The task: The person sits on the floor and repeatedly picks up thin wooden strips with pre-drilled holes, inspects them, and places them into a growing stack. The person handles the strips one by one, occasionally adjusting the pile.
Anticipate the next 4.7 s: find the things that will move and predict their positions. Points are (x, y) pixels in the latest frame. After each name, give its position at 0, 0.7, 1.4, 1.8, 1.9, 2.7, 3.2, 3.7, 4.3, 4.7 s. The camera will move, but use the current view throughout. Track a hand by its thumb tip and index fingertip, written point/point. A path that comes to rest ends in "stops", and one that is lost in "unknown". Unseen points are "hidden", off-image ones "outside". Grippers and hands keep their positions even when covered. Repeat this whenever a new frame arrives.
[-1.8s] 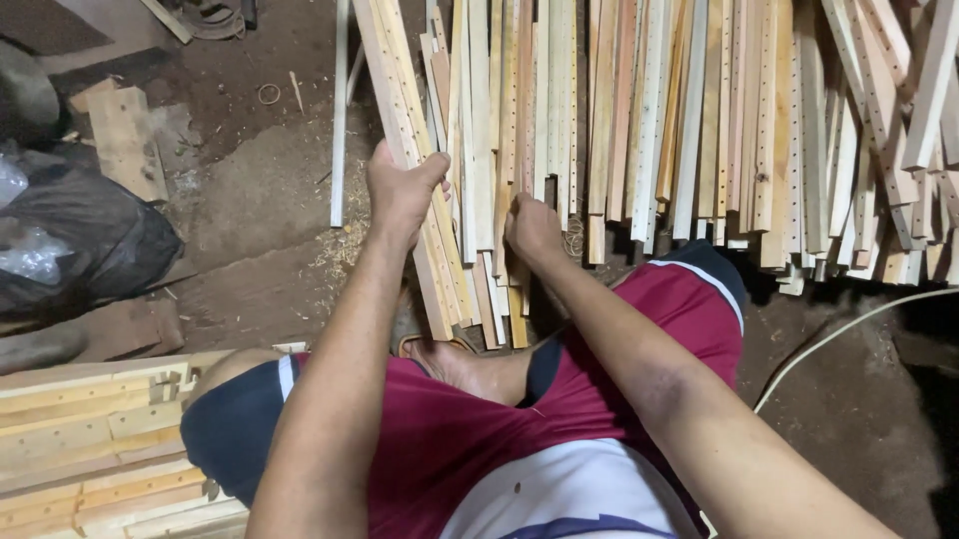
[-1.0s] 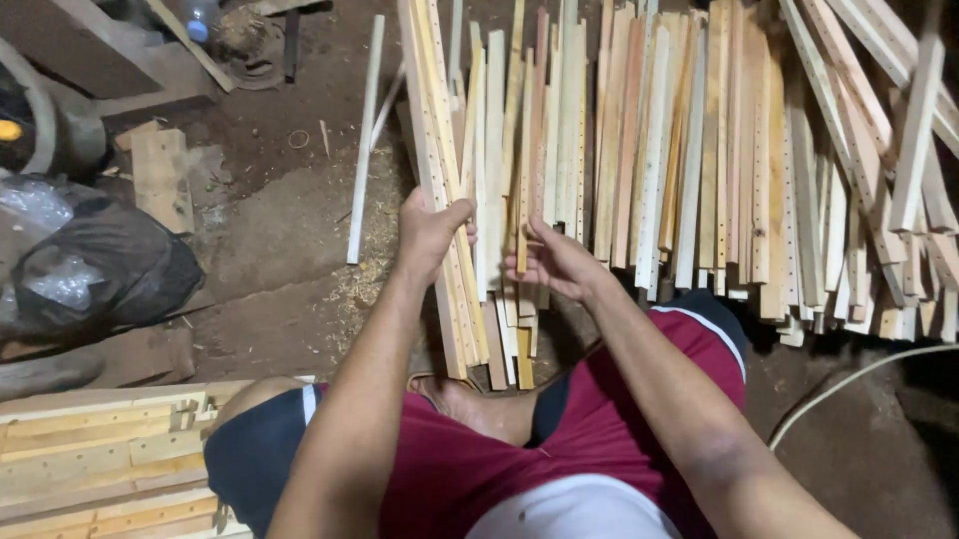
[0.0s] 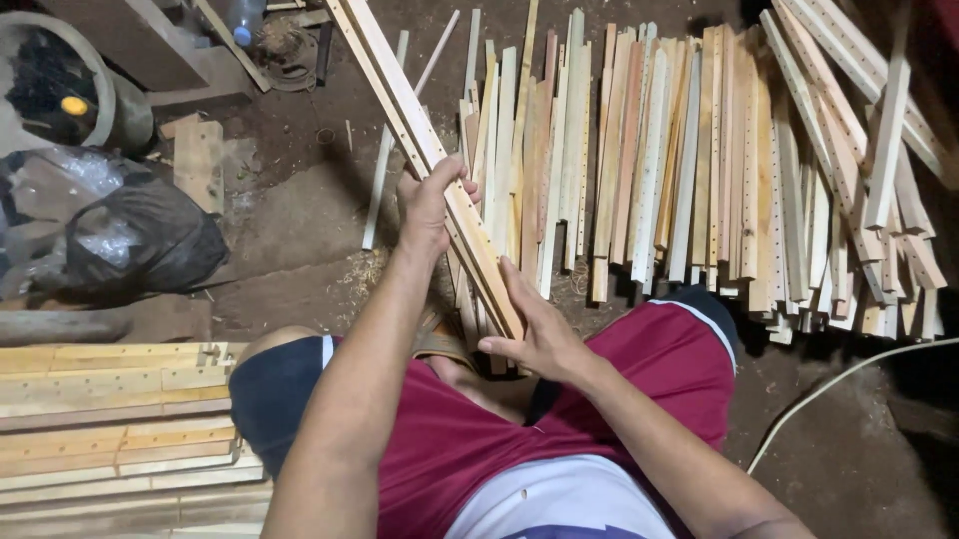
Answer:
bundle of drilled wooden strips: (423, 157) (408, 179) (445, 171) (469, 168) (473, 171) (538, 202) (546, 211) (547, 211) (581, 221) (448, 165)
rubber band: hidden hidden hidden (573, 272) (571, 268) (562, 220) (555, 222) (575, 219) (737, 132) (394, 49)
left hand: (462, 166)/(447, 167) (416, 150)/(417, 151) (472, 177)/(456, 151) (488, 196)/(478, 180) (489, 202)/(480, 184) (557, 232)/(557, 215) (583, 268)/(581, 242) (583, 253)/(580, 224) (575, 269)/(580, 241) (471, 122)/(451, 98)
right hand: (477, 346)/(499, 253) (576, 241)/(562, 224) (586, 279)/(587, 277) (575, 275)/(579, 278) (579, 268)/(578, 273) (577, 210)/(575, 214) (569, 211)/(565, 213) (587, 213)/(583, 218) (761, 106)/(705, 107) (510, 317)/(515, 235)

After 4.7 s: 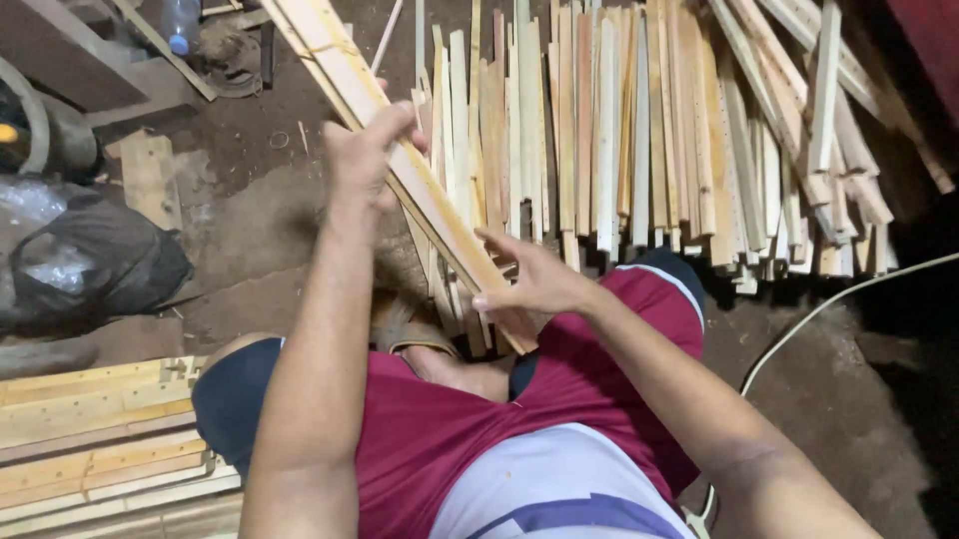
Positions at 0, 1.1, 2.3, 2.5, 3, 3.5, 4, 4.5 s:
bundle of drilled wooden strips: (397, 162) (422, 172) (476, 205) (398, 190) (186, 294) outside outside (45, 466)
rubber band: hidden (536, 257) (507, 149) (360, 105) outside hidden hidden hidden
left hand: (414, 116)/(393, 93) (469, 181)/(448, 144) (535, 214)/(516, 170) (424, 104)/(408, 120) outside outside outside outside
right hand: (476, 307)/(476, 225) (534, 260)/(534, 265) (556, 203)/(527, 169) (447, 303)/(459, 180) (361, 376)/(310, 305) outside/(169, 502) outside (202, 463)/(181, 435)

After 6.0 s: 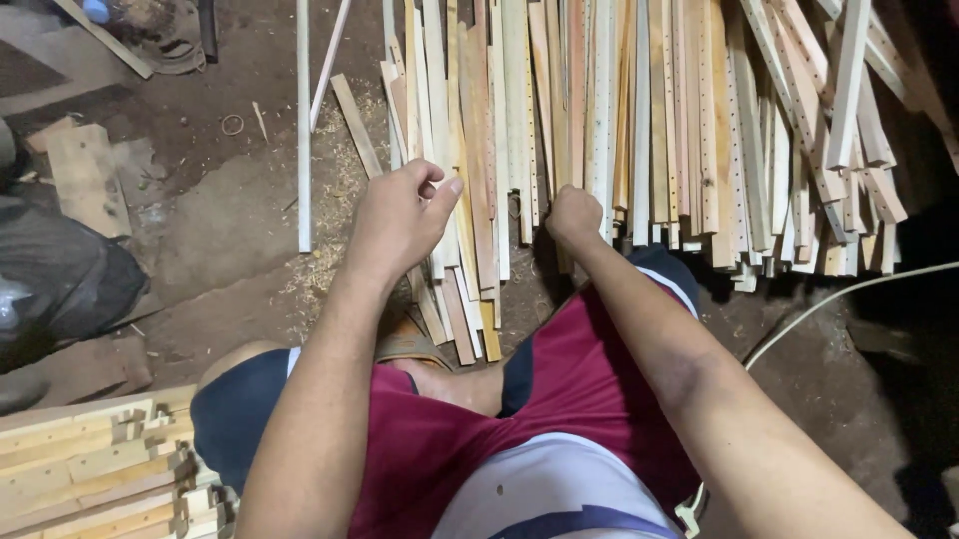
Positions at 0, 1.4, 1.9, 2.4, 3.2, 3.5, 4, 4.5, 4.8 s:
bundle of drilled wooden strips: hidden (428, 174) (438, 179) (434, 178) (402, 167) (424, 175) (362, 176) (340, 180) (323, 182)
thin drilled wooden strip: hidden (550, 141) (486, 160) (438, 175) hidden hidden hidden hidden hidden
yellowish wooden strip: hidden hidden hidden (528, 104) (533, 107) (463, 152) (373, 167) hidden hidden
left hand: (453, 189)/(440, 182) (442, 152)/(431, 163) (434, 160)/(445, 172) (443, 148)/(451, 189) (430, 158)/(421, 174) (446, 167)/(437, 177) (383, 145)/(365, 148) (356, 145)/(342, 147) (340, 148)/(325, 150)
right hand: (556, 218)/(564, 211) (527, 271)/(532, 256) (481, 333)/(472, 310) (457, 357)/(453, 336) (530, 239)/(524, 238) (480, 328)/(474, 305) (482, 247)/(513, 237) (469, 237)/(482, 212) (408, 239)/(416, 239)

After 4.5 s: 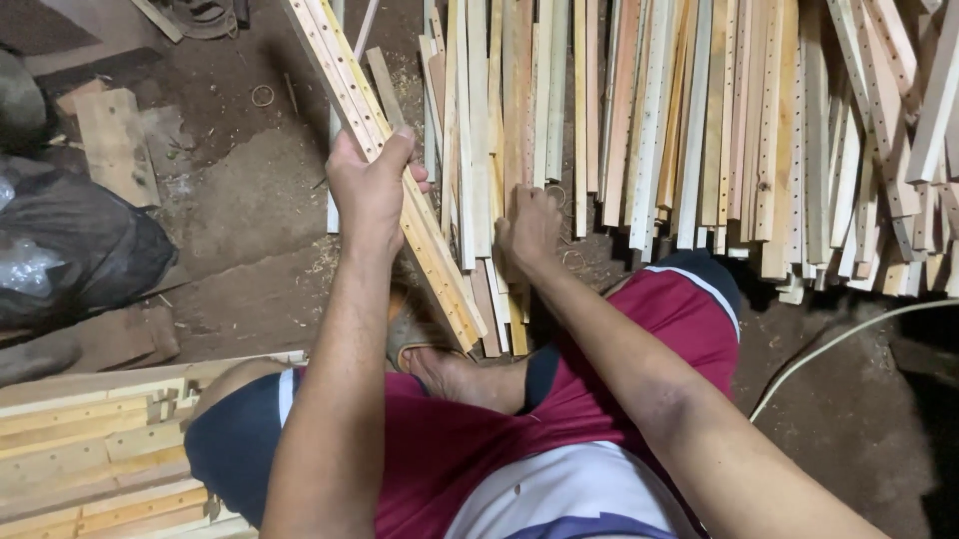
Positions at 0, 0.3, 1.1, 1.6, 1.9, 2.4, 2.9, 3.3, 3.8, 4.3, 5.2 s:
bundle of drilled wooden strips: (384, 165) (365, 166) (427, 145) (423, 143) (406, 142) (430, 133) (427, 129) (427, 137) (427, 132) (412, 143) (396, 125)
pinkish wooden strip: hidden hidden (607, 67) (596, 57) (599, 51) (559, 101) (463, 120) (457, 118) hidden hidden hidden
left hand: (403, 128)/(387, 128) (386, 130)/(368, 131) (438, 141)/(418, 137) (458, 143)/(430, 134) (442, 152)/(415, 146) (441, 157)/(421, 151) (421, 143)/(422, 151) (406, 132)/(421, 136) (469, 159)/(431, 133) (455, 168)/(417, 139) (443, 156)/(406, 149)
right hand: (501, 223)/(517, 198) (438, 222)/(445, 222) (474, 250)/(477, 237) (589, 170)/(589, 176) (588, 171)/(592, 177) (555, 242)/(553, 247) (506, 309)/(514, 291) (509, 314)/(513, 296) (510, 319)/(520, 302) (554, 213)/(574, 199) (507, 304)/(509, 270)

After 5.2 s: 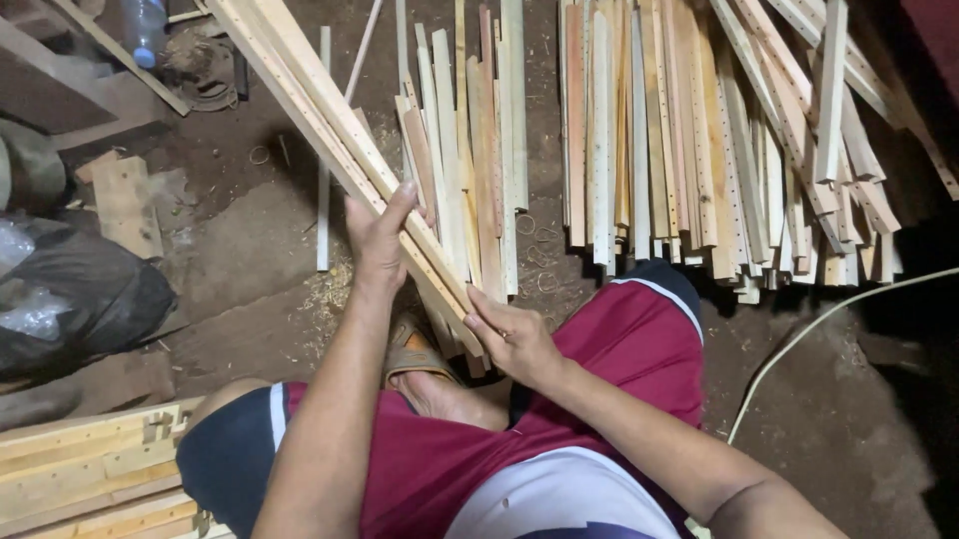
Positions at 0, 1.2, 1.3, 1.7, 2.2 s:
bundle of drilled wooden strips: (360, 168) (313, 196) (322, 188) (387, 199) (473, 213)
rubber band: hidden (533, 236) (533, 234) (530, 224) (523, 202)
left hand: (401, 191)/(372, 188) (328, 158)/(318, 151) (354, 162)/(343, 157) (426, 200)/(406, 178) (503, 241)/(479, 145)
right hand: (469, 318)/(467, 286) (535, 239)/(528, 244) (551, 237)/(544, 248) (547, 254)/(546, 258) (528, 198)/(531, 209)

